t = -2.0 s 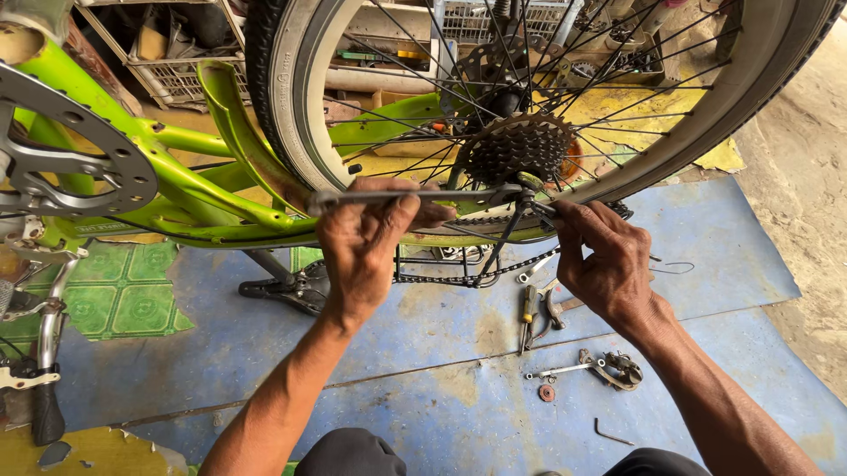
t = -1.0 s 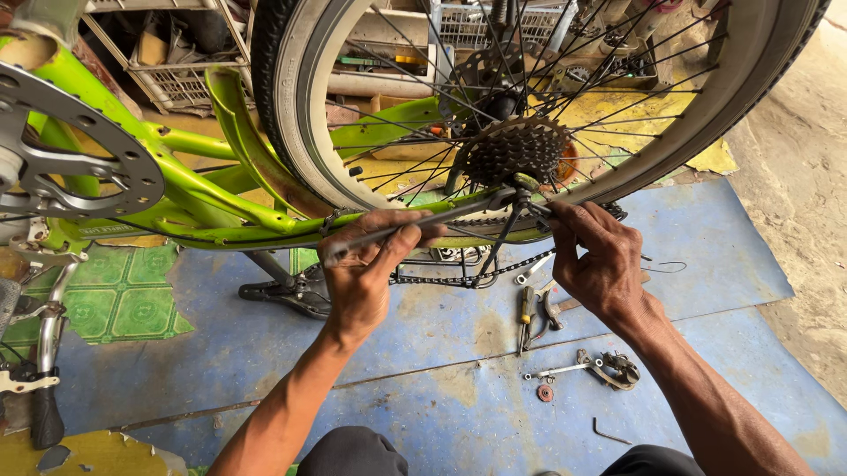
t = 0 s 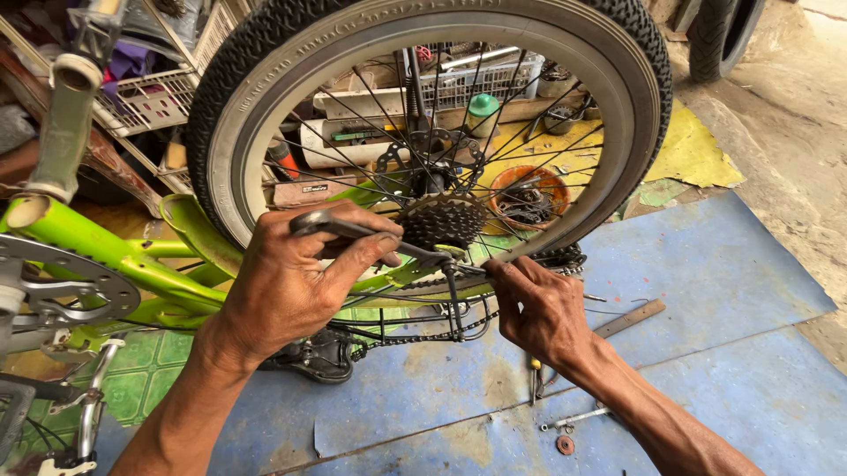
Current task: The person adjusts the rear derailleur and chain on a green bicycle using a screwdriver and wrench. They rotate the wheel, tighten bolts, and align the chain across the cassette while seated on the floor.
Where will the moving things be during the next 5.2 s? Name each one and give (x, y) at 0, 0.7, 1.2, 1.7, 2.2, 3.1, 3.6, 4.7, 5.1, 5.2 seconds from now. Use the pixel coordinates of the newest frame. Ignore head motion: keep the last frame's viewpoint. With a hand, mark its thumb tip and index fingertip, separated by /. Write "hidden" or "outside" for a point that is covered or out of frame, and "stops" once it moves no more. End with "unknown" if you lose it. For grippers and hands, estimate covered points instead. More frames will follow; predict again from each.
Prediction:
dark combination wrench: (377, 239) (378, 283) (365, 419) (403, 460) stops
thin dark metal rod tool: (484, 271) (492, 271) (505, 267) (502, 264) (483, 255) (473, 257) (624, 318) (662, 333) (679, 340) (747, 335)
folding hex key multi-tool: hidden hidden hidden hidden hidden (465, 222) (465, 222) (497, 251) (686, 289) (711, 297)
left hand: (388, 245)/(395, 231) (401, 286)/(402, 268) (375, 419)/(371, 419) (421, 441)/(407, 447) (402, 410)/(399, 391) (387, 309)/(335, 240) (371, 305)/(333, 253) (386, 304)/(383, 283) (397, 282)/(392, 267) (401, 278)/(394, 260)
right hand: (498, 280)/(488, 265) (509, 280)/(495, 263) (523, 271)/(509, 263) (517, 269)/(505, 258) (508, 262)/(496, 250) (497, 250)/(492, 238) (600, 310)/(602, 312) (476, 235)/(483, 231) (677, 297)/(679, 283) (700, 302)/(702, 297)

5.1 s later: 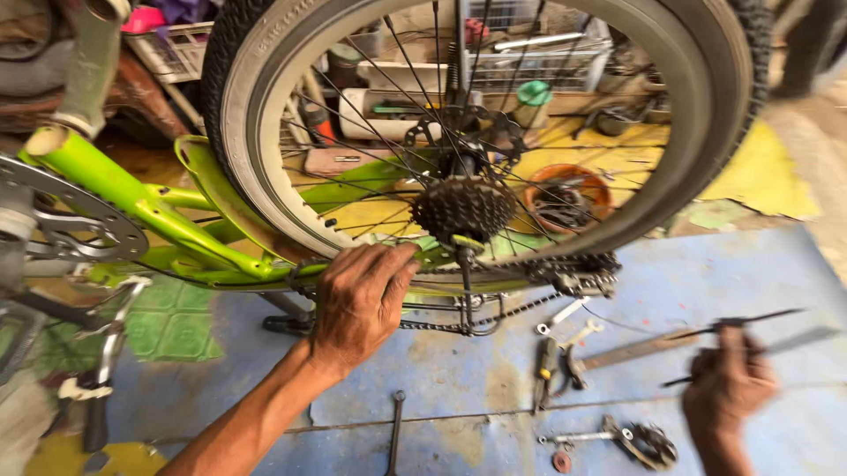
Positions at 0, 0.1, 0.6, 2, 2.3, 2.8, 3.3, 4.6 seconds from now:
thin dark metal rod tool: (708, 377) (792, 387) (504, 355) (535, 242) (534, 240) (536, 244) (535, 242) (541, 266)
folding hex key multi-tool: (729, 325) (760, 341) (411, 373) (375, 270) (381, 261) (391, 255) (390, 259) (385, 280)
left hand: (411, 267)/(408, 250) (416, 264)/(411, 244) (468, 366)/(471, 329) (366, 250)/(378, 230) (377, 242)/(388, 226) (390, 242)/(393, 226) (395, 246)/(403, 231) (413, 274)/(411, 257)
right hand: (715, 330)/(720, 316) (743, 341)/(745, 336) (476, 356)/(480, 336) (554, 246)/(549, 240) (558, 242)/(552, 229) (562, 242)/(551, 238) (561, 245)/(542, 232) (562, 281)/(550, 264)

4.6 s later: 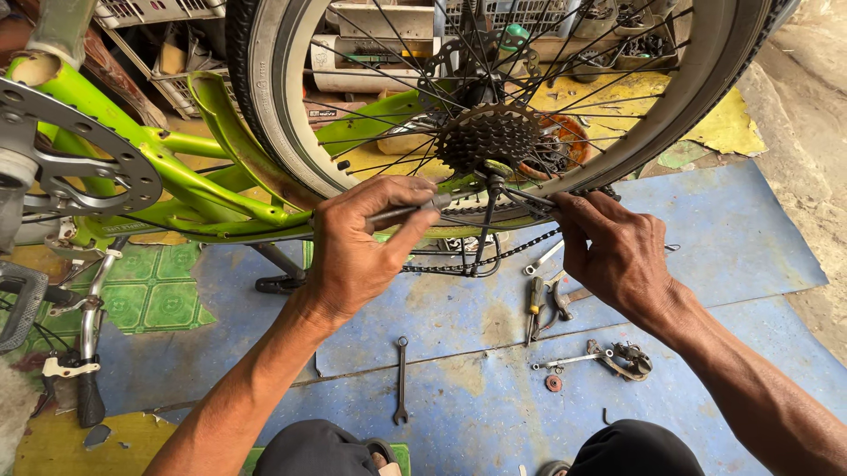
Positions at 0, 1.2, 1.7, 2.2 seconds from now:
folding hex key multi-tool: (434, 201) (427, 194) (433, 183) (435, 182)
left hand: (429, 212)/(427, 195) (428, 203)/(417, 197) (434, 193)/(423, 180) (430, 197)/(430, 171)

